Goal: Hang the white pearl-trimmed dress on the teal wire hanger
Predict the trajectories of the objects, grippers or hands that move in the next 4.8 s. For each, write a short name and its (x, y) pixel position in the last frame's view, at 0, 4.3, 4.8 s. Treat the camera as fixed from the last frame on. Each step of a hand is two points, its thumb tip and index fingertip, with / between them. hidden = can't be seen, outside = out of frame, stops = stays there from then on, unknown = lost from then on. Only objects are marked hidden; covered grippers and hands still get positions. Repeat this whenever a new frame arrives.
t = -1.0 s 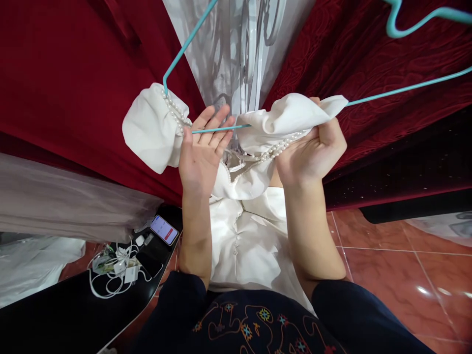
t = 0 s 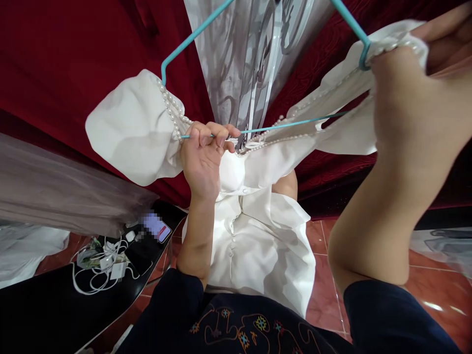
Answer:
teal wire hanger: (277, 79) (286, 93) (305, 89)
left hand: (191, 119)/(203, 150) (188, 124)/(205, 119) (129, 95)/(135, 81)
right hand: (404, 43)/(418, 40) (359, 117)/(334, 135) (358, 121)/(329, 134)

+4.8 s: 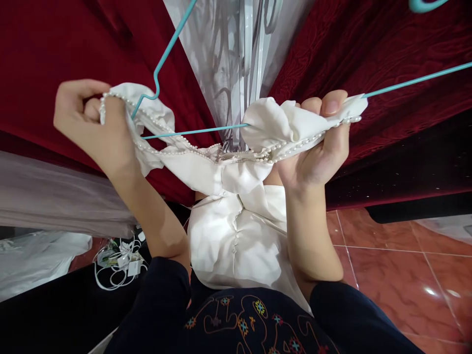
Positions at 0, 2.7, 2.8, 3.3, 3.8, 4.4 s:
white pearl-trimmed dress: (240, 197) (234, 198) (225, 200) (231, 198) (237, 196) (242, 194)
teal wire hanger: (288, 74) (240, 83) (240, 82) (258, 82) (270, 74) (249, 80)
left hand: (112, 105)/(113, 91) (154, 132)/(188, 148) (154, 131)/(189, 149) (170, 133)/(200, 136) unknown
right hand: (350, 102)/(321, 120) (308, 81)/(315, 65) (267, 137)/(269, 135) (302, 113)/(267, 120) (304, 117)/(276, 127) (301, 107)/(266, 119)

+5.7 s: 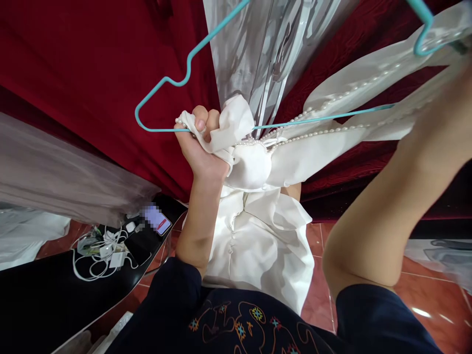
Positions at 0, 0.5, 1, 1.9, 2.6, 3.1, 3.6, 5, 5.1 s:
white pearl-trimmed dress: (251, 195) (246, 198) (252, 197) (261, 198) (249, 200) (251, 198) (253, 195) (246, 192) (247, 192)
teal wire hanger: (295, 79) (301, 83) (315, 75) (331, 77) (304, 85) (307, 77) (290, 79) (322, 71) (325, 71)
left hand: (171, 104)/(205, 126) (183, 106)/(209, 127) unknown

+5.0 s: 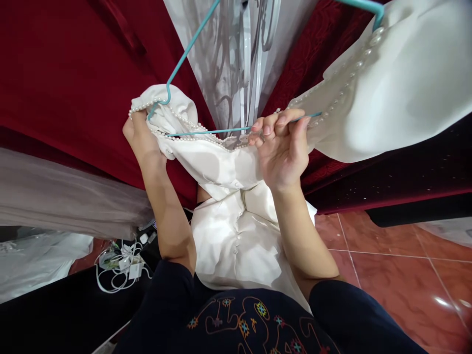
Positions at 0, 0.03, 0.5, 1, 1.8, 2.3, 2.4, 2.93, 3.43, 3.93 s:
white pearl-trimmed dress: (240, 193) (240, 193) (241, 191) (239, 195) (237, 196) (243, 196) (241, 198) (239, 203) (236, 198) (236, 201)
teal wire hanger: (269, 79) (271, 78) (258, 84) (251, 87) (236, 84) (261, 83) (266, 81) (280, 82) (277, 83) (270, 83)
left hand: (138, 107)/(144, 115) (140, 107)/(145, 116) (143, 121)/(144, 133) (162, 129)/(184, 132) (159, 118)/(188, 142) (167, 128)/(183, 144) (170, 122)/(188, 142) (172, 129)/(189, 140) (126, 114)/(127, 103) (132, 104)/(144, 89)
right hand: (311, 110)/(276, 127) (312, 110)/(277, 127) (307, 109)/(274, 126) (301, 112)/(268, 124) (328, 84)/(345, 67) (392, 82)/(382, 71) (365, 93)/(355, 88) (339, 102)/(317, 116) (336, 101)/(311, 117) (326, 102)/(307, 116)

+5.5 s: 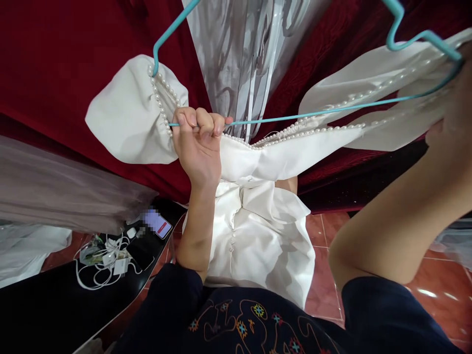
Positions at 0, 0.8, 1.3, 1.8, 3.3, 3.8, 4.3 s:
teal wire hanger: (284, 69) (258, 69) (282, 70) (278, 75) (266, 69) (265, 69) (274, 69)
left hand: (167, 103)/(195, 128) (167, 106)/(195, 129) (178, 107)/(199, 124) (208, 134)/(226, 136) (167, 108)/(181, 132) (167, 107)/(183, 133) (164, 103)/(187, 131)

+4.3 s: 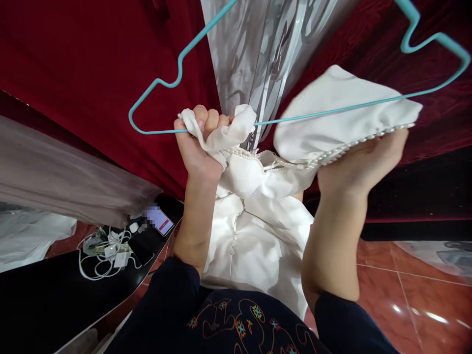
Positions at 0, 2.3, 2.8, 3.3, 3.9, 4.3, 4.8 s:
white pearl-trimmed dress: (251, 199) (250, 202) (251, 199) (252, 195) (242, 195) (240, 195) (246, 191)
teal wire hanger: (291, 74) (310, 76) (295, 72) (283, 79) (277, 90) (290, 85) (303, 79)
left hand: (179, 102)/(198, 131) (207, 104)/(225, 137) (197, 102)/(215, 139) (196, 100)/(213, 138) (207, 110)/(224, 136) (192, 117)/(201, 111) (139, 78)/(162, 58)
right hand: (399, 116)/(378, 114) (379, 121)/(363, 127) unknown

